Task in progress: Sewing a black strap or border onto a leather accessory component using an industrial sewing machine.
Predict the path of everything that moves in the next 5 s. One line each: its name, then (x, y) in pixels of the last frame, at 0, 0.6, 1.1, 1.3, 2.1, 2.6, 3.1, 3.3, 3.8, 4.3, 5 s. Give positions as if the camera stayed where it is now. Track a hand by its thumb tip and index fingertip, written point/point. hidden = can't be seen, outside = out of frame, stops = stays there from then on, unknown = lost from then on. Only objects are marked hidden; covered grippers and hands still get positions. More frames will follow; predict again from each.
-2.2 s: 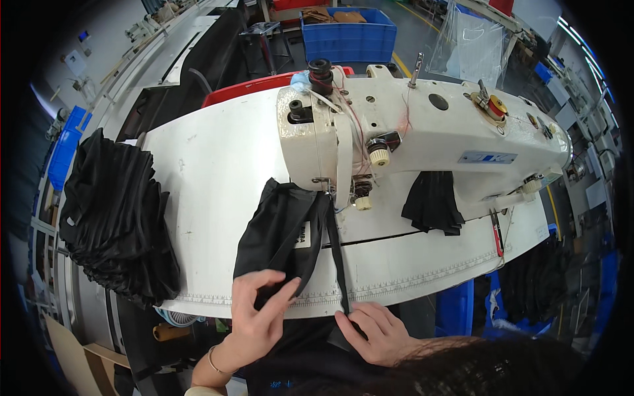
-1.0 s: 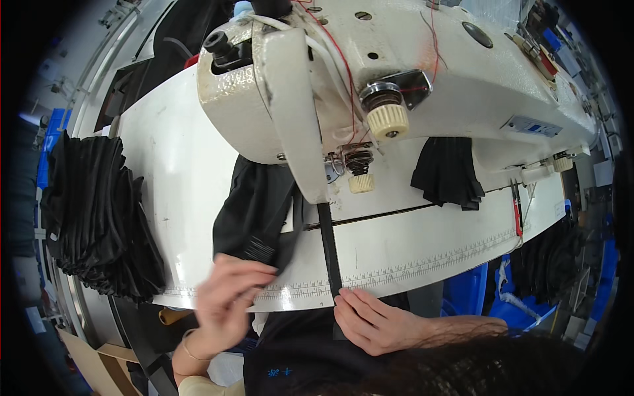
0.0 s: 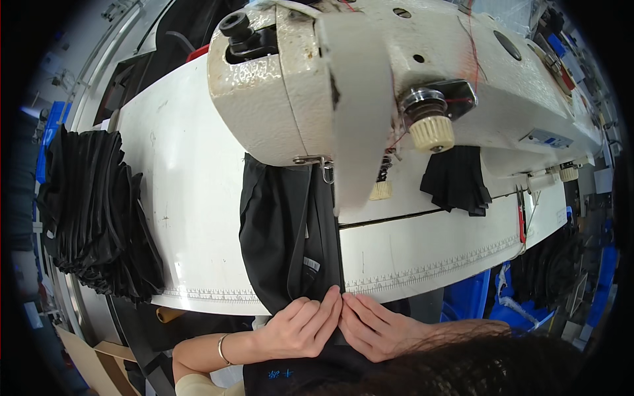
black fabric pouch with grey stripe: (287, 238) (285, 234) (236, 141) (231, 145) (291, 198) (332, 234) (229, 99) (228, 104) (229, 229) (211, 234) (208, 220)
black zipper tape strip: (339, 252) (338, 232) (333, 239) (338, 242) (340, 239) (341, 237) hidden hidden hidden hidden hidden
black zipper tape strip: hidden hidden hidden hidden hidden hidden hidden (378, 290) (306, 327) (322, 277) (320, 268)
left hand: (319, 318)/(331, 297) (317, 283)/(331, 259) (305, 217)/(316, 198) (290, 203)/(295, 179) (297, 233)/(316, 208) (302, 232)/(321, 209) (292, 205)/(308, 190) (294, 191)/(301, 179) (287, 286)/(295, 268) (284, 248)/(258, 207) (295, 226)/(298, 206)
right hand: (360, 334)/(351, 315) (346, 303)/(344, 274) (354, 234)/(333, 217) (354, 236)/(336, 227) (363, 247)/(349, 233) (363, 206)/(363, 199) (339, 220)/(331, 206) (349, 211)/(348, 202) (330, 321)/(322, 313) (305, 218)/(298, 217) (335, 265)/(321, 254)

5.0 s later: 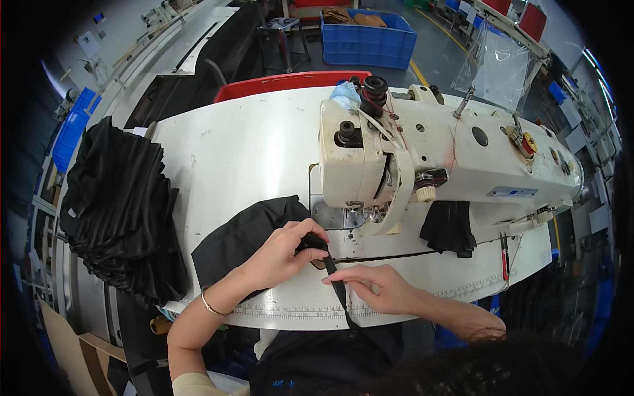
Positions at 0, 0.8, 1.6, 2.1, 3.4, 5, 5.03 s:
black fabric pouch with grey stripe: (248, 241) (257, 192) (282, 211) (287, 207) (262, 209) (240, 222) (240, 222)
black zipper tape strip: (339, 287) (338, 274) (351, 261) (351, 261) (347, 278) hidden hidden
left hand: (320, 255)/(324, 239) (337, 215)/(337, 178) (241, 256)/(262, 249) (260, 272)/(285, 252) (311, 236)/(321, 221) (315, 260)/(331, 238) (315, 260)/(331, 238)
right hand: (347, 291)/(337, 281) (377, 244)/(352, 239) (339, 311)/(335, 303) (295, 237)/(301, 224) (351, 310)/(344, 270) (361, 278)/(363, 275) (361, 279)/(363, 276)

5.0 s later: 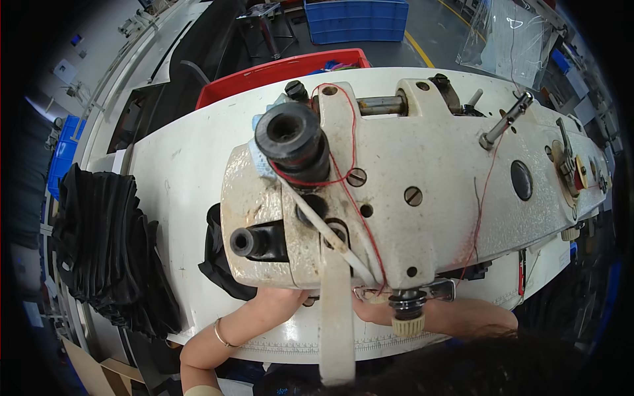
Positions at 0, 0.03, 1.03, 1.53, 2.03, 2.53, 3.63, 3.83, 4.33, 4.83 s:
black fabric pouch with grey stripe: (218, 257) (218, 257) (235, 265) (230, 240) (232, 236) (232, 236) (245, 257) (237, 259) (239, 282) (235, 245)
black zipper tape strip: hidden hidden (338, 322) (329, 318) (330, 318) (331, 317) (334, 318) (335, 323) (334, 329) (333, 309)
left hand: (306, 288)/(320, 265) (306, 288)/(320, 265) (316, 284)/(326, 272) (314, 274)/(326, 258) (313, 278)/(324, 264) (315, 273)/(327, 261) (315, 280)/(318, 266) (305, 272)/(314, 260) (319, 298)/(328, 285) (308, 277)/(325, 261)
right hand: (358, 304)/(360, 302) (358, 305)/(360, 302) (364, 303)/(355, 297) (343, 296)/(333, 281) (356, 287)/(338, 271) (355, 282)/(342, 268) (356, 291)/(349, 283) (361, 300)/(354, 292) (357, 308)/(348, 296) (355, 294)/(347, 284)

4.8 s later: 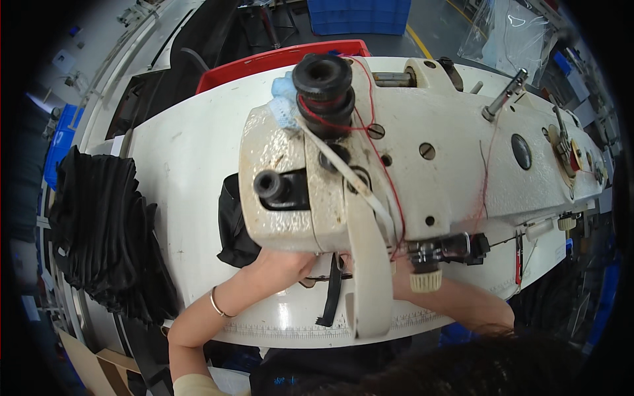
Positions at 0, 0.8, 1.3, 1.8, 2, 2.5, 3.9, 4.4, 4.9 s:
black fabric pouch with grey stripe: (236, 226) (295, 276) (278, 271) (295, 276) (296, 277) (288, 276) hidden (265, 265) (255, 230)
black zipper tape strip: (333, 292) (342, 288) (342, 286) (346, 297) (346, 300) hidden hidden hidden hidden
left hand: (308, 259)/(326, 242) (310, 352)/(326, 343) (283, 339)/(298, 323) (323, 343)/(336, 327) (323, 344)/(337, 327) (322, 307)/(333, 291) (309, 282)/(325, 270) (313, 272)/(329, 261) (313, 275)/(329, 262)
right hand: (355, 277)/(347, 266) (358, 339)/(347, 330) (364, 339)/(355, 328) (366, 341)/(357, 329) (366, 343)/(356, 330) (363, 317)/(350, 300) (359, 275)/(358, 271) (377, 230)/(374, 215) (367, 278)/(363, 273)

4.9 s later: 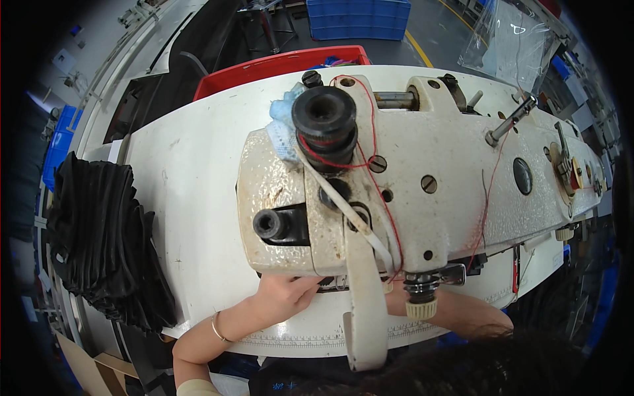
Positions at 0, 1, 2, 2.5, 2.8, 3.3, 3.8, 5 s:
black fabric pouch with grey stripe: (253, 241) (238, 172) (284, 308) (540, 313) (475, 313) hidden hidden hidden
black fabric pouch with white label: hidden hidden hidden hidden hidden (46, 237) (59, 228) (227, 278)
left hand: (311, 286)/(327, 273) (313, 273)/(322, 257) (357, 386)/(366, 382) (318, 335)/(327, 314) (324, 328)/(329, 305) (224, 326)/(225, 327) (71, 260)/(64, 250) (284, 297)/(276, 283)
right hand: (365, 288)/(360, 284) (358, 275)/(352, 265) (319, 307)/(307, 296) (509, 342)/(527, 324) (451, 312)/(465, 294) (495, 312)/(494, 309) (97, 280)/(90, 251) (241, 338)/(223, 320)

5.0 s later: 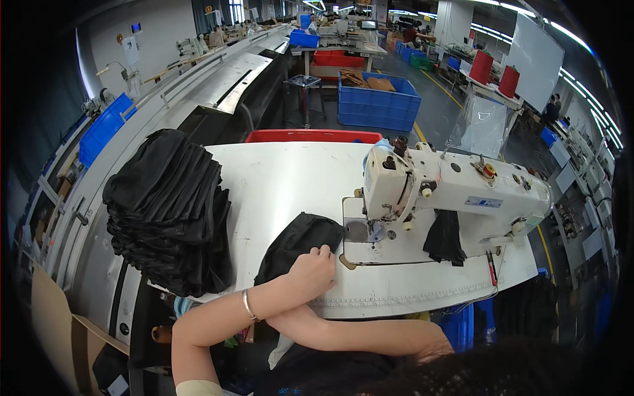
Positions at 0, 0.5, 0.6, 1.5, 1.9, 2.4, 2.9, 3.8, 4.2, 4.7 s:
black fabric pouch with white label: (299, 246) (303, 258) (303, 259) (342, 254) (330, 235) (340, 237) stops
black zipper tape strip: hidden hidden hidden hidden hidden hidden (480, 254) (376, 302) (375, 317) (423, 316)
left hand: (331, 273)/(327, 262) (293, 239)/(293, 232) (300, 230)/(299, 223) (357, 207)/(362, 200) (344, 205)/(351, 196) (369, 277)/(384, 266) (445, 223)/(443, 216) (378, 313)/(381, 305) (362, 309)/(363, 306) (252, 310)/(252, 312)
right hand: (280, 315)/(269, 295) (328, 283)/(312, 267) (319, 269)/(306, 251) (371, 287)/(368, 282) (384, 278)/(376, 264) (439, 216)/(440, 211) (485, 258)/(474, 248) (386, 309)/(389, 291) (387, 314)/(390, 310) (498, 310)/(489, 315)

